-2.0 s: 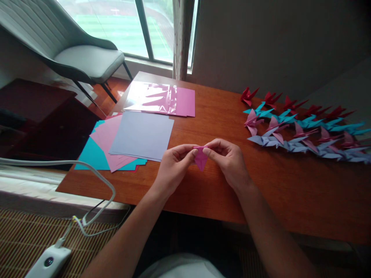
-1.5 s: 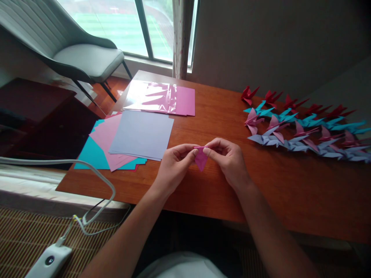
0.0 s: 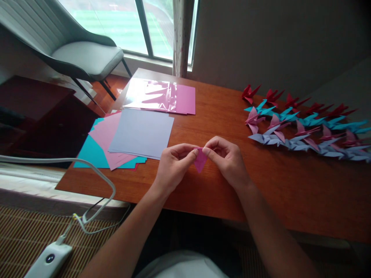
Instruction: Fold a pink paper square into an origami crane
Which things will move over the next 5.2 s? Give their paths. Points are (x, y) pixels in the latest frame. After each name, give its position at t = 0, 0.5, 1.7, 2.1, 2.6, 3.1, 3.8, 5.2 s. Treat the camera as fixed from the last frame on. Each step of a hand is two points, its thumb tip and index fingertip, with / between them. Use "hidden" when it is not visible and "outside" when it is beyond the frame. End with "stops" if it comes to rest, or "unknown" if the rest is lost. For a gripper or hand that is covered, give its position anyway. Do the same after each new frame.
pink folded origami paper: (200, 160) (200, 160) (204, 156) (203, 153) (200, 149) (200, 148) (200, 149) (205, 142)
left hand: (202, 151)/(203, 151) (202, 150)/(202, 154) (209, 155)/(206, 161) (210, 157)/(208, 161) (207, 151)/(204, 156) (207, 151)/(204, 157) (203, 148)/(200, 158) (211, 154)/(208, 159)

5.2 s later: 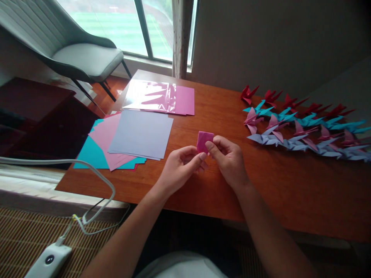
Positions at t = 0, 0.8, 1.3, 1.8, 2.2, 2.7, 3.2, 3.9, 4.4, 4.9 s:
pink folded origami paper: (204, 143) (199, 163) (200, 167) (200, 163) (200, 157) (200, 155) (200, 152) (202, 156) (197, 154) (196, 147)
left hand: (209, 154)/(207, 160) (199, 149)/(196, 158) (203, 153)/(197, 161) (202, 148)/(199, 159) (202, 149)/(198, 160) (201, 147)/(200, 157) (201, 146)/(200, 157) (207, 152)/(203, 162) (199, 147)/(202, 154) (175, 135)/(199, 148)
right hand: (206, 144)/(209, 154) (201, 149)/(204, 160) (201, 152)/(206, 164) (202, 149)/(203, 157) (203, 146)/(204, 156) (203, 145)/(205, 156) (202, 147)/(205, 157) (206, 144)/(204, 147) (204, 149)/(200, 144) (205, 146)/(203, 139)

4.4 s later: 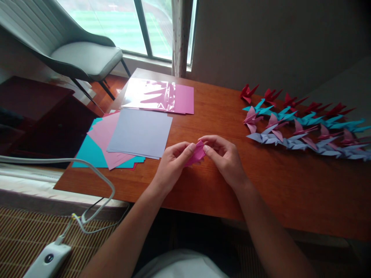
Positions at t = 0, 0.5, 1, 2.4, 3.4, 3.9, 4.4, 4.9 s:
pink folded origami paper: (197, 153) (195, 146) (198, 142) (190, 141) (193, 140) (194, 142) (202, 139) (199, 138)
left hand: (198, 145)/(201, 153) (174, 134)/(198, 147) (203, 149)/(202, 143) (201, 147)/(201, 147) (201, 150)/(202, 150) (196, 152)/(200, 152) (200, 152)/(199, 147) (199, 149)/(194, 143)
right hand: (203, 148)/(199, 143) (204, 144)/(202, 138) (206, 142)/(207, 139) (202, 148)/(199, 146) (204, 146)/(199, 143) (202, 147)/(197, 146) (203, 147)/(198, 144) (199, 148)/(196, 146)

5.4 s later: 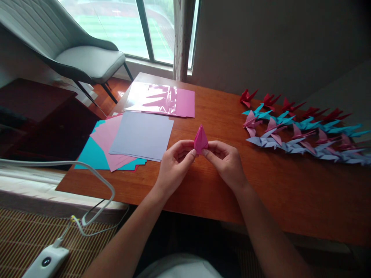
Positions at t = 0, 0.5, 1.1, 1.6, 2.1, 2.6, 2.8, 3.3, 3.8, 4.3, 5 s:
pink folded origami paper: (201, 141) (201, 143) (204, 153) (205, 157) (206, 158) (208, 160) (208, 160) (209, 160) (209, 160) (208, 159) (205, 157)
left hand: (200, 151)/(199, 146) (200, 152)/(198, 151) (209, 160)/(209, 163) (208, 162)/(211, 165) (208, 164)/(211, 168) (211, 167)/(213, 170) (211, 166)/(212, 170) (212, 170)/(211, 173) (211, 168)/(210, 174) (211, 167)/(209, 173) (211, 165)/(206, 170)
right hand: (201, 152)/(199, 150) (200, 152)/(198, 151) (203, 151)/(203, 155) (206, 149)/(205, 151) (208, 147)/(207, 151) (209, 146)/(209, 156) (209, 145)/(209, 155) (209, 145)/(211, 157) (209, 146)/(213, 158) (210, 145)/(211, 157) (209, 146)/(207, 148)

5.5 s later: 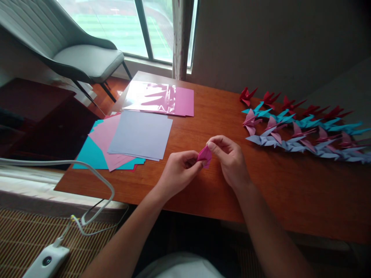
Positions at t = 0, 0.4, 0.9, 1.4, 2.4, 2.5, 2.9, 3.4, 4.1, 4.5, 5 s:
pink folded origami paper: (205, 155) (195, 143) (196, 145) (196, 145) (196, 143) (195, 146) (199, 152) (199, 160) (201, 160) (196, 153) (195, 148)
left hand: (208, 163)/(206, 168) (204, 153)/(199, 156) (199, 148)/(197, 151) (199, 150)/(196, 152) (200, 150)/(197, 153) (199, 149)/(197, 152) (201, 151)/(199, 155) (202, 152)/(198, 156) (205, 154)/(201, 158) (199, 148)/(197, 153) (201, 150)/(197, 157)
right hand: (209, 144)/(209, 146) (199, 150)/(199, 152) (201, 147)/(203, 152) (200, 148)/(203, 152) (198, 151)/(201, 150) (198, 152)/(201, 152) (200, 150)/(201, 153) (198, 152)/(201, 155) (201, 149)/(203, 153) (199, 150)/(200, 155) (198, 150)/(200, 158)

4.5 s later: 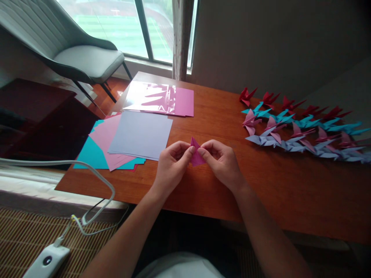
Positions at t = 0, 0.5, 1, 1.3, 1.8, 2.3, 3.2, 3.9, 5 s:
pink folded origami paper: (196, 153) (195, 148) (197, 144) (195, 142) (195, 140) (201, 146) (202, 146) (198, 146) (197, 149)
left hand: (199, 148)/(197, 153) (201, 150)/(197, 157) (205, 154)/(198, 163) (202, 150)/(196, 160) (198, 152)/(197, 152) (197, 155)/(198, 153) (200, 153)/(200, 154) (203, 153)/(201, 154) (194, 152)/(195, 155)
right hand: (198, 150)/(200, 155) (198, 150)/(200, 158) (199, 149)/(202, 156) (199, 147)/(201, 155) (200, 146)/(201, 143) (202, 146)/(202, 144) (207, 146)/(198, 141) (202, 148)/(197, 148) (203, 149)/(199, 149)

